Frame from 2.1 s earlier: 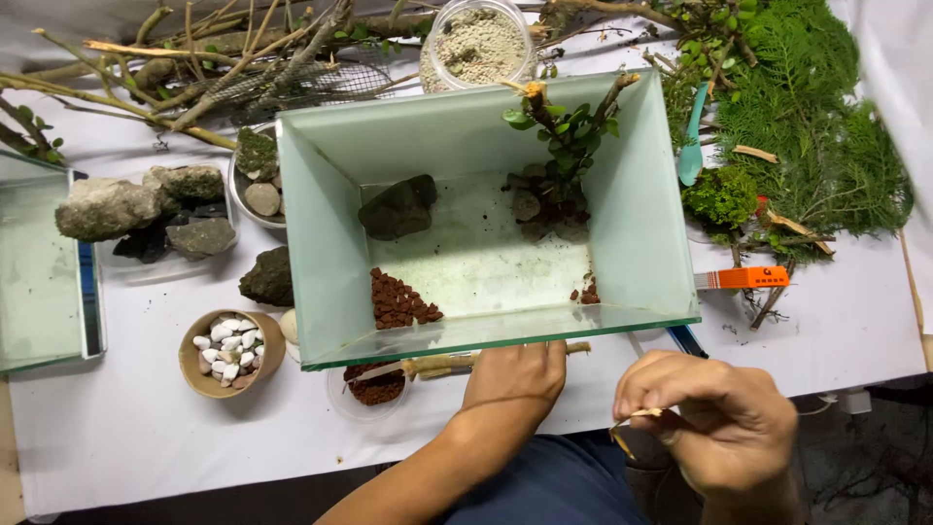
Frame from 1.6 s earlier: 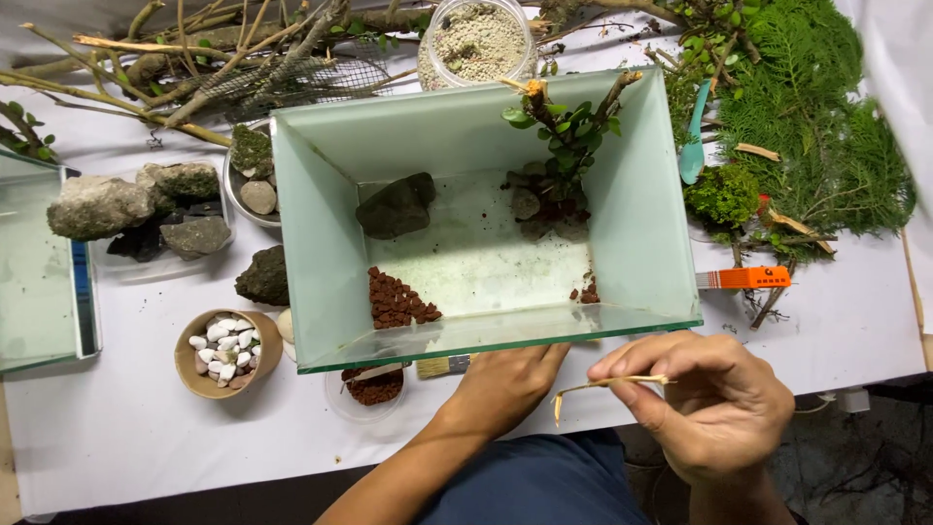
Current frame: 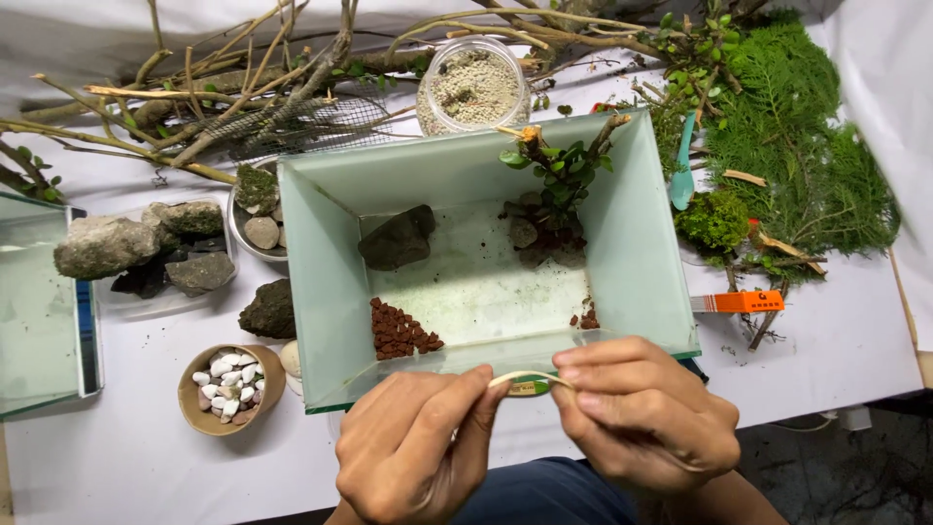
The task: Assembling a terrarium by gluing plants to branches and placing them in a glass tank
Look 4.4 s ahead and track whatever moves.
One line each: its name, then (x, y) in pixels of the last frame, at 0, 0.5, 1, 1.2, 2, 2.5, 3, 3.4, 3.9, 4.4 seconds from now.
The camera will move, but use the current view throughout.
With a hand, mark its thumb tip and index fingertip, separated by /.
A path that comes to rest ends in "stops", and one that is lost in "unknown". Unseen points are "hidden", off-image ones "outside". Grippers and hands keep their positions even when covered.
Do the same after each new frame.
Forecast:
thin pale strip of bark: (525, 375) (488, 384) (490, 381) (503, 390) (408, 339) (394, 302) (353, 291) hidden hidden hidden
orange glue box: (739, 302) (739, 302) (739, 302) (739, 302) (739, 302) (739, 302) (757, 298) (694, 250) (501, 263) (501, 263)
left hand: (502, 376)/(491, 375) (495, 368)/(474, 367) (492, 367)/(478, 358) (483, 378)/(494, 375) (394, 301)/(394, 298) (404, 299)/(386, 267) (374, 294)/(367, 259) (538, 338)/(481, 232) (451, 294)/(468, 233) (445, 303)/(467, 233)
right hand: (552, 387)/(581, 403) (503, 421)/(535, 428) (507, 420)/(542, 428) (511, 425)/(546, 429) (772, 344)/(777, 354) (689, 353)/(709, 346) (755, 300)/(774, 273) (753, 251)/(802, 223) (551, 259)/(523, 220) (560, 265)/(530, 275)

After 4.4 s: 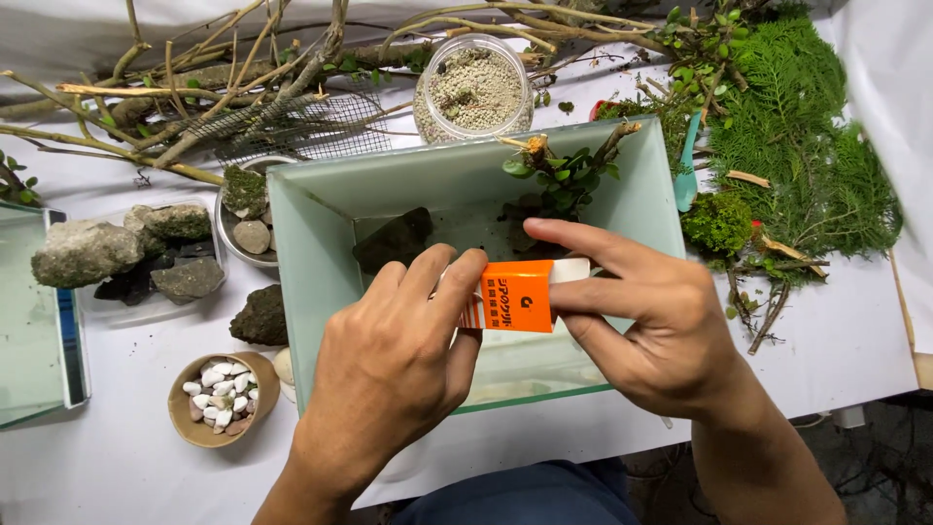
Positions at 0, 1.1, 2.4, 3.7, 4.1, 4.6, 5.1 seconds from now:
thin pale strip of bark: hidden (476, 319) (480, 321) (573, 419) (575, 397) (547, 465) (479, 361)
orange glue box: (510, 296) (530, 294) (540, 302) (594, 408) (611, 378) (638, 394) (638, 394)
white glue bottle: hidden hidden (589, 291) (720, 413) (708, 414) (639, 369) (494, 291)
white and yellow glue cap: hidden hidden (601, 290) (802, 399) (792, 399) (720, 348) (533, 260)
left hand: (449, 330)/(472, 259) (463, 333)/(479, 267) (467, 342)/(489, 278) (568, 415)/(580, 384) (560, 381)/(576, 367) (569, 410)/(550, 419) (512, 296)/(491, 250)
right hand: (571, 295)/(539, 305) (618, 282)/(609, 283) (596, 290)/(606, 283) (832, 399)/(814, 381) (823, 397)/(805, 378) (746, 344)/(736, 326) (554, 242)/(550, 248)

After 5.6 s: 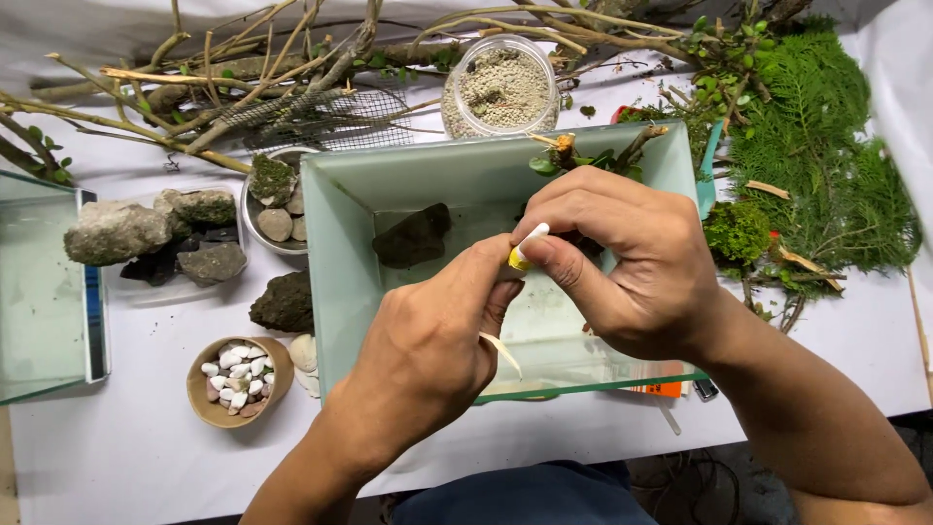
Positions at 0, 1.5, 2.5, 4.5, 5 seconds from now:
thin pale strip of bark: (499, 349) (486, 339) (482, 362) (498, 390) (395, 349)
white glue bottle: (509, 265) (496, 257) (504, 282) (517, 312) (421, 274)
white and yellow glue cap: (528, 248) (764, 404) hidden hidden hidden
left hand: (506, 288)/(524, 247) (497, 272)/(502, 242) (504, 292)/(513, 267) (503, 318)/(522, 288) (428, 284)/(434, 254)
right hand: (530, 237)/(521, 241) (793, 425)/(781, 385) (616, 381)/(635, 401) (850, 285)/(897, 298) (813, 339)/(865, 337)

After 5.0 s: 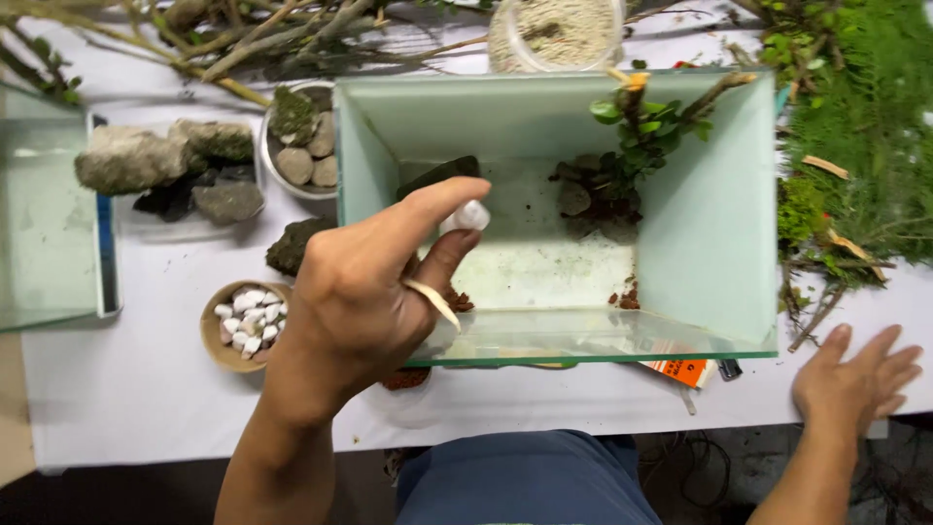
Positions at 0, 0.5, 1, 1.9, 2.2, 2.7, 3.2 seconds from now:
thin pale strip of bark: (433, 299) (455, 322) (434, 302) (420, 307) (421, 309) (427, 307) (427, 303)
white glue bottle: (466, 219) (491, 236) stops
red utility knife: (830, 217) (830, 217) (830, 217) (830, 217) (830, 217) (829, 227) (841, 202)
left hand: (473, 231)/(484, 197) (488, 250)/(502, 210) (496, 245)/(503, 214) (487, 247)/(490, 217) (487, 251)/(487, 215) (485, 247)/(487, 215) (484, 244)/(485, 207)
right hand: (848, 329)/(903, 330) (818, 283)/(909, 276) (815, 391)/(780, 385) (699, 330)/(704, 336) (821, 295)/(822, 287) (815, 235)/(828, 208) (839, 214)/(838, 198)

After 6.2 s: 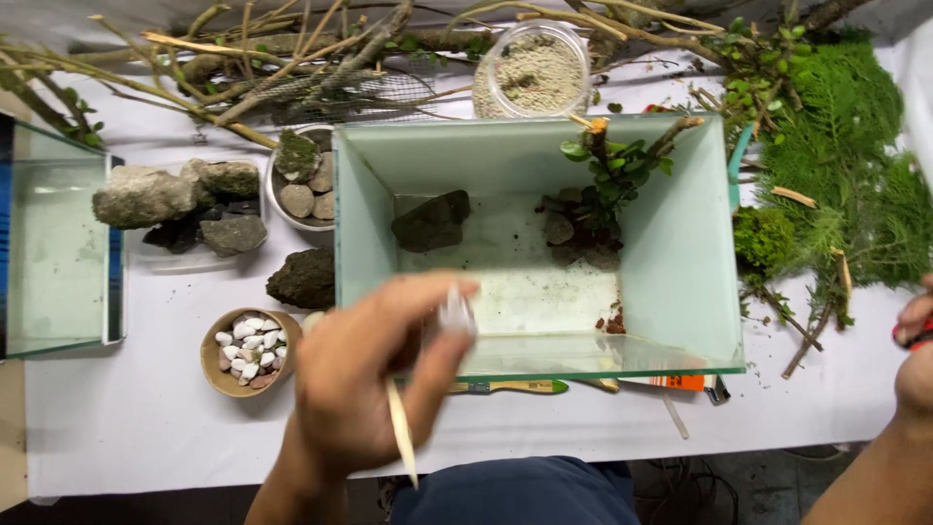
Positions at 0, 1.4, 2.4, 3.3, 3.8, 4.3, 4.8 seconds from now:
thin pale strip of bark: (401, 430) (531, 494) (540, 480) (514, 501) stops
white glue bottle: (455, 314) (550, 435) (547, 419) (534, 450) (534, 457) stops
red utility knife: (917, 334) (585, 436) (575, 424) (567, 451) (569, 455) (570, 457) (572, 462)
left hand: (462, 328)/(468, 294) (558, 444)/(560, 447) (556, 430)/(560, 420) (541, 458)/(524, 481) (540, 466)/(524, 483) (540, 465)/(521, 484) (546, 468)/(537, 480)
right hand: outside/(923, 315) (576, 442)/(569, 393) (569, 429)/(567, 396) (562, 458)/(561, 432) (565, 465)/(564, 436) (568, 465)/(564, 440) (565, 471)/(554, 445)

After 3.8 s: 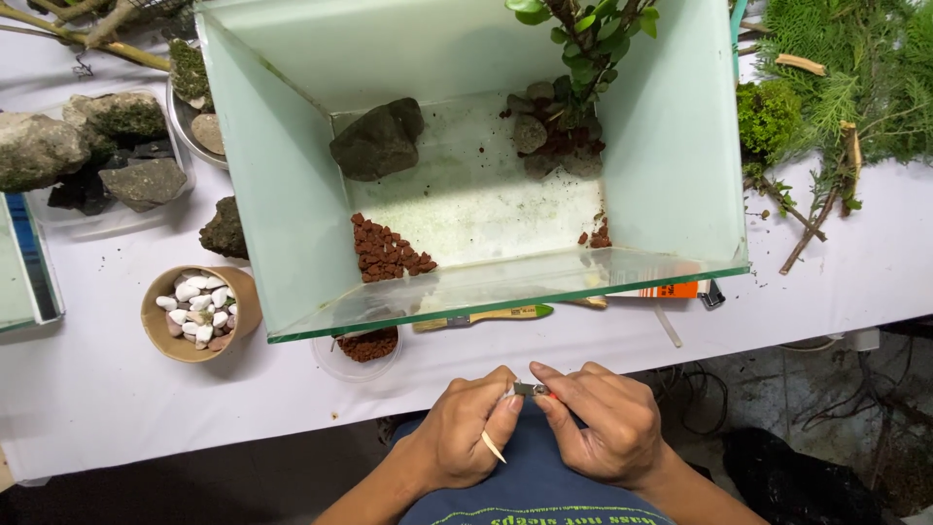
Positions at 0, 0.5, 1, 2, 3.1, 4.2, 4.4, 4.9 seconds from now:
thin pale strip of bark: (491, 446) (492, 448) (487, 446) (476, 446) (487, 440) (465, 448) (459, 448) (439, 445)
white glue bottle: (510, 391) (510, 393) (512, 396) (503, 392) (509, 384) (492, 400) (490, 417) (486, 413)
red utility knife: (541, 389) (542, 391) (544, 398) (542, 387) (535, 385) (557, 364) (527, 349) (524, 346)
left hand: (516, 401)/(502, 418) (516, 400)/(499, 419) (520, 403)/(514, 414) (506, 399)/(506, 413) (514, 396)/(504, 415) (493, 394)/(499, 414) (490, 395)/(496, 415) (478, 381)/(505, 397)
right hand: (541, 397)/(538, 367) (544, 397)/(539, 371) (540, 405)/(528, 378) (548, 393)/(540, 374) (537, 393)/(530, 359) (557, 366)/(549, 340) (527, 356)/(523, 334) (518, 350)/(520, 328)

